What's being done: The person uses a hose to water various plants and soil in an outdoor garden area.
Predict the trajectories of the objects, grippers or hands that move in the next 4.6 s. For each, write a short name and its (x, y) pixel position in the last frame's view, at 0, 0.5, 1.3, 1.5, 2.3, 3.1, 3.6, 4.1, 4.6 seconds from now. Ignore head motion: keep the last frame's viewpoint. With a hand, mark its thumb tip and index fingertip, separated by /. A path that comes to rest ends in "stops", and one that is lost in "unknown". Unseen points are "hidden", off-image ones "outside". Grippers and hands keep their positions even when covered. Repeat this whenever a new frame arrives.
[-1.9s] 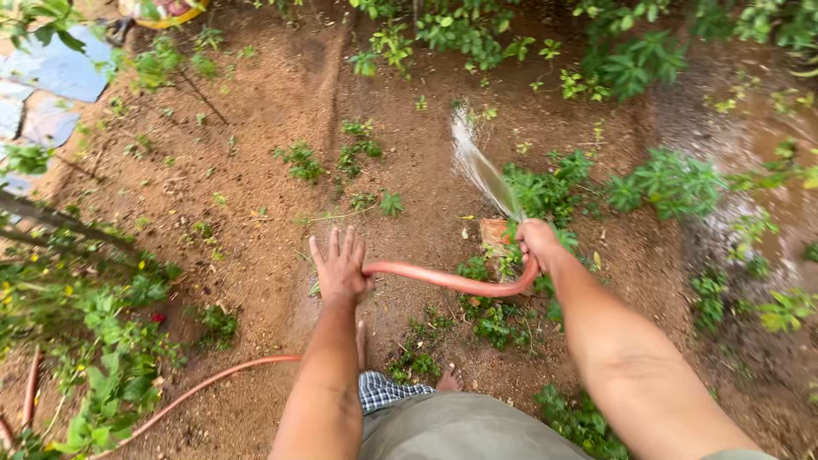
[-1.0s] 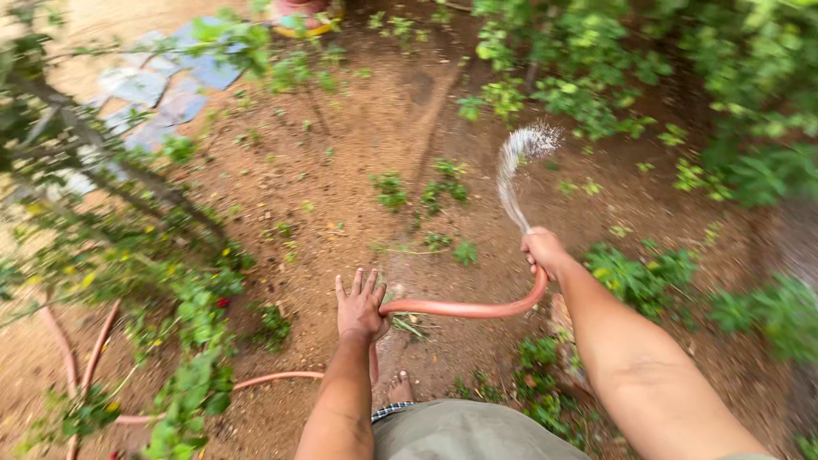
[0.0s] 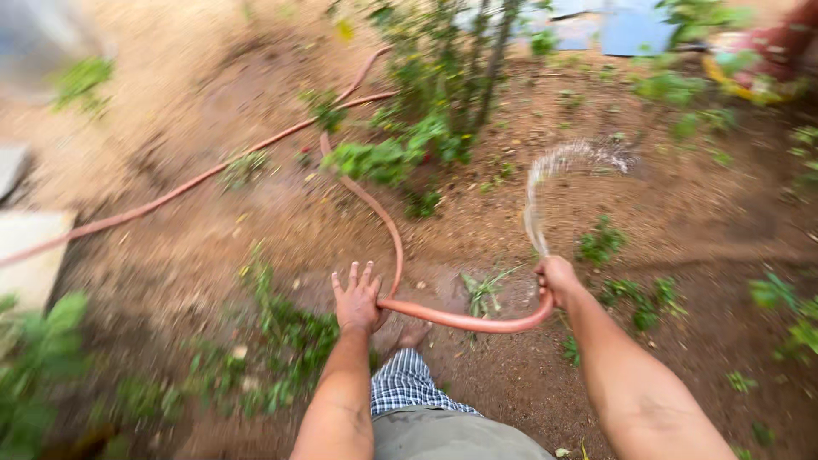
orange garden hose: (473, 325) (383, 389) (324, 362) (332, 341) (352, 289) (353, 296) (351, 297) (347, 302) (339, 303)
left hand: (381, 304)/(379, 276) (306, 408)/(295, 389) (267, 389)/(261, 401) (259, 383)/(227, 339) (277, 310)/(259, 260) (257, 297)/(247, 242) (256, 303)/(246, 250) (261, 316)/(244, 266) (257, 331)/(235, 280)
right hand: (539, 266)/(538, 268) (397, 275)/(396, 283) (334, 263)/(334, 270) (340, 246)/(339, 258) (347, 209)/(347, 218) (348, 216)/(348, 225) (352, 212)/(351, 219) (328, 215)/(327, 217) (310, 210)/(310, 211)

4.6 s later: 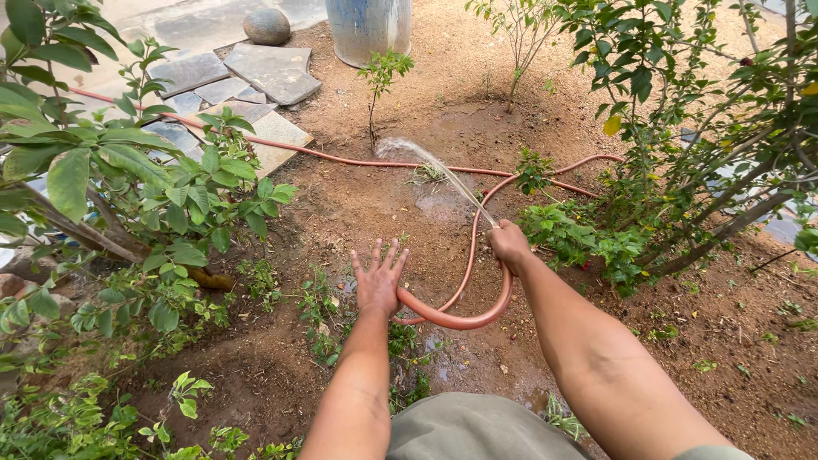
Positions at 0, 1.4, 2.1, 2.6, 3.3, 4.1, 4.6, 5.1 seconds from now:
orange garden hose: (463, 323) (484, 293) (491, 282) (489, 280) (488, 284) (482, 314) (477, 334) (475, 347)
left hand: (392, 295)/(407, 249) (404, 293)/(418, 244) (407, 288)/(424, 241) (406, 282)/(420, 241) (405, 288)/(420, 245) (393, 291)/(416, 254) (391, 296)/(416, 262) (406, 318)/(416, 268)
right hand: (494, 238)/(492, 238) (569, 218)/(568, 218) (574, 204)/(574, 200) (569, 204)/(569, 199) (563, 207)/(563, 206) (548, 256)/(545, 255) (531, 274)/(526, 278) (543, 301)/(538, 302)

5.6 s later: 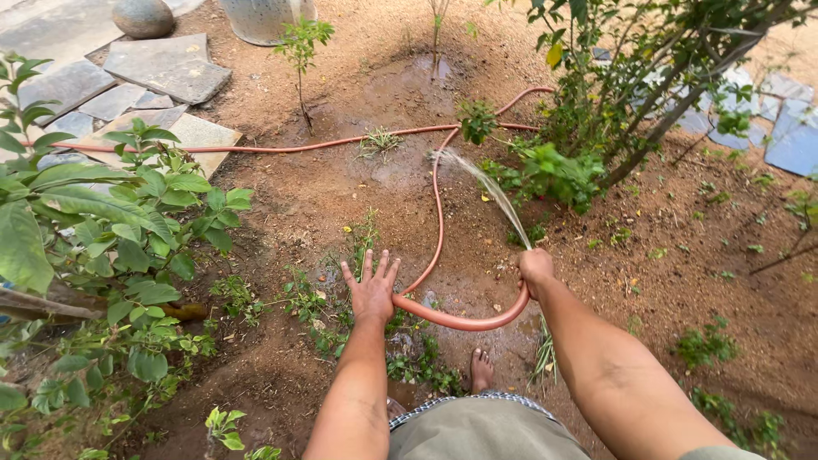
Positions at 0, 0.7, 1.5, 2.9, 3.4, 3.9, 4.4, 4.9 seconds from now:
orange garden hose: (468, 325) (508, 344) (568, 414) (557, 405) (556, 409) (553, 407) (545, 402) (544, 400)
left hand: (379, 293)/(399, 257) (432, 288)/(459, 257) (514, 323)/(551, 306) (513, 307)/(553, 300) (511, 306)/(550, 302) (507, 307)/(544, 300) (497, 304)/(536, 299) (494, 300)/(534, 298)
right hand: (523, 261)/(521, 260) (600, 315)/(589, 316) (647, 373)/(644, 371) (653, 372)/(650, 365) (655, 381)/(654, 375) (649, 371)/(653, 364) (640, 359)/(637, 355) (634, 355)/(632, 350)

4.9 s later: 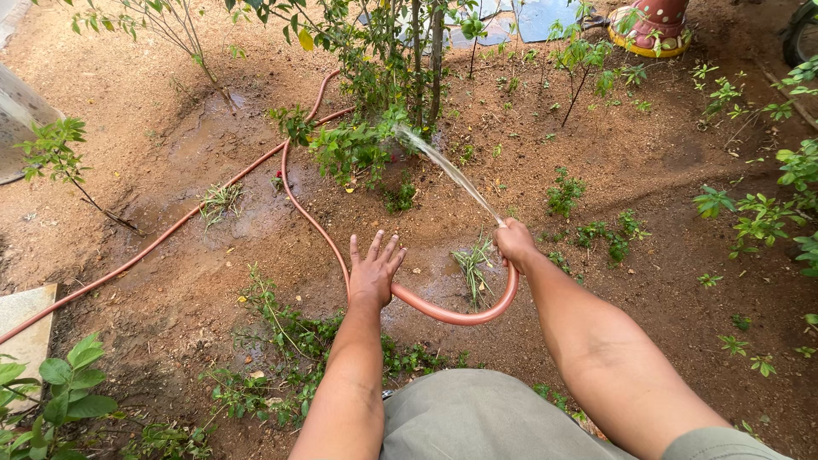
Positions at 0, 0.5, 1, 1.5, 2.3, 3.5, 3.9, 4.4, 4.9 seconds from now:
orange garden hose: (463, 318) (463, 319) (464, 326) (464, 330) (468, 328) (485, 327) stops
left hand: (378, 271)/(406, 248) (378, 275)/(405, 251) (378, 278)/(405, 255) (377, 283)/(404, 259) (378, 280)/(405, 252) (417, 283)/(424, 246) (401, 278)/(413, 253) (394, 279)/(416, 252) (399, 280)/(423, 254)
right hand: (499, 238)/(497, 236) (509, 250)/(507, 249) (503, 265)/(499, 271) (501, 270)/(498, 275) (511, 267)/(509, 272) (551, 265)/(549, 261) (548, 259)/(545, 255) (542, 263)/(543, 257) (550, 273)/(551, 267)

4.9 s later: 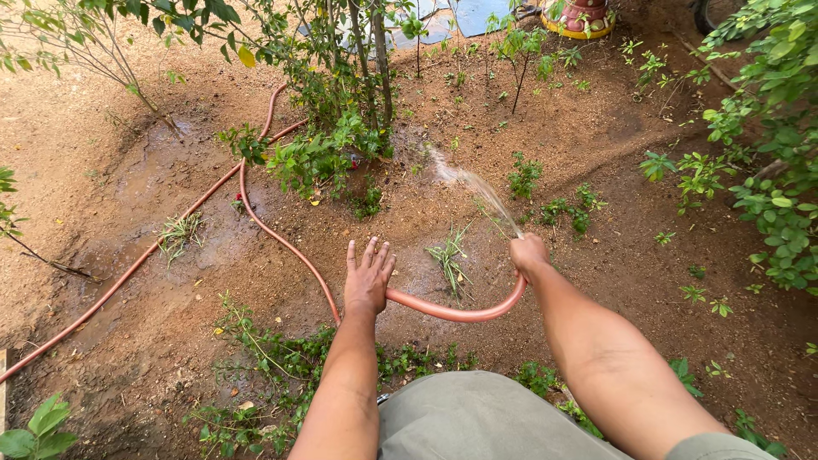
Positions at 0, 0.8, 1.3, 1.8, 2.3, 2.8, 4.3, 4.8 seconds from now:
orange garden hose: (465, 316) (457, 319) (464, 309) (483, 306) (486, 278) (504, 275) (493, 284) (503, 305)
left hand: (375, 282)/(395, 253) (366, 286)/(386, 258) (378, 283)/(394, 253) (395, 278)/(415, 249) (393, 235)/(424, 208) (415, 231)/(447, 206) (403, 246)/(433, 224) (417, 256)/(446, 233)
right hand: (519, 252)/(519, 247) (498, 260)/(496, 267) (527, 243)/(526, 248) (545, 245)/(542, 244) (560, 215)/(557, 213) (582, 204)/(580, 202) (561, 227)/(558, 223) (587, 267)/(585, 264)

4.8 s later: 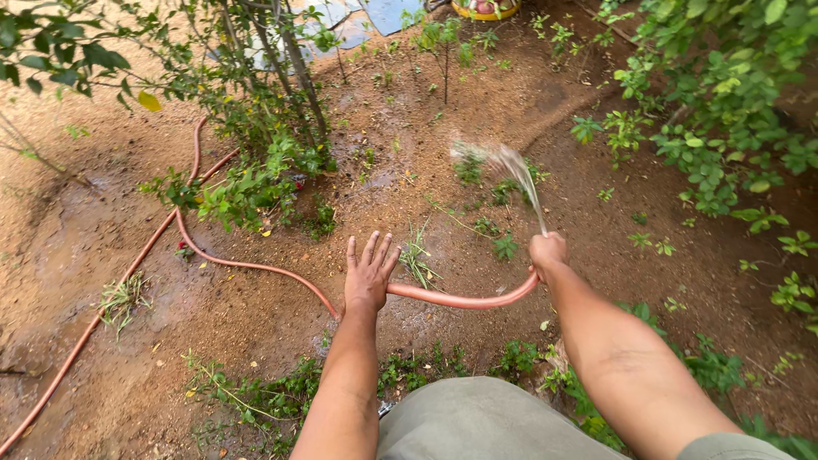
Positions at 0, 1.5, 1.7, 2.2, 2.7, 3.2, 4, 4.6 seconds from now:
orange garden hose: (470, 303) (521, 299) (553, 303) (595, 343) (507, 330) (452, 350) (408, 357) (333, 380)
left hand: (375, 276)/(399, 246) (451, 224)/(476, 206) (499, 220)/(523, 207) (560, 243)/(593, 246) (507, 239)/(535, 246) (484, 268)/(506, 293) (478, 300)/(497, 331) (423, 342)/(427, 384)
right hand: (540, 246)/(537, 243) (610, 295)/(606, 291) (655, 324)/(654, 321) (709, 407)/(710, 405) (591, 405)/(595, 406) (513, 441)/(515, 447) (429, 457)/(424, 454) outside

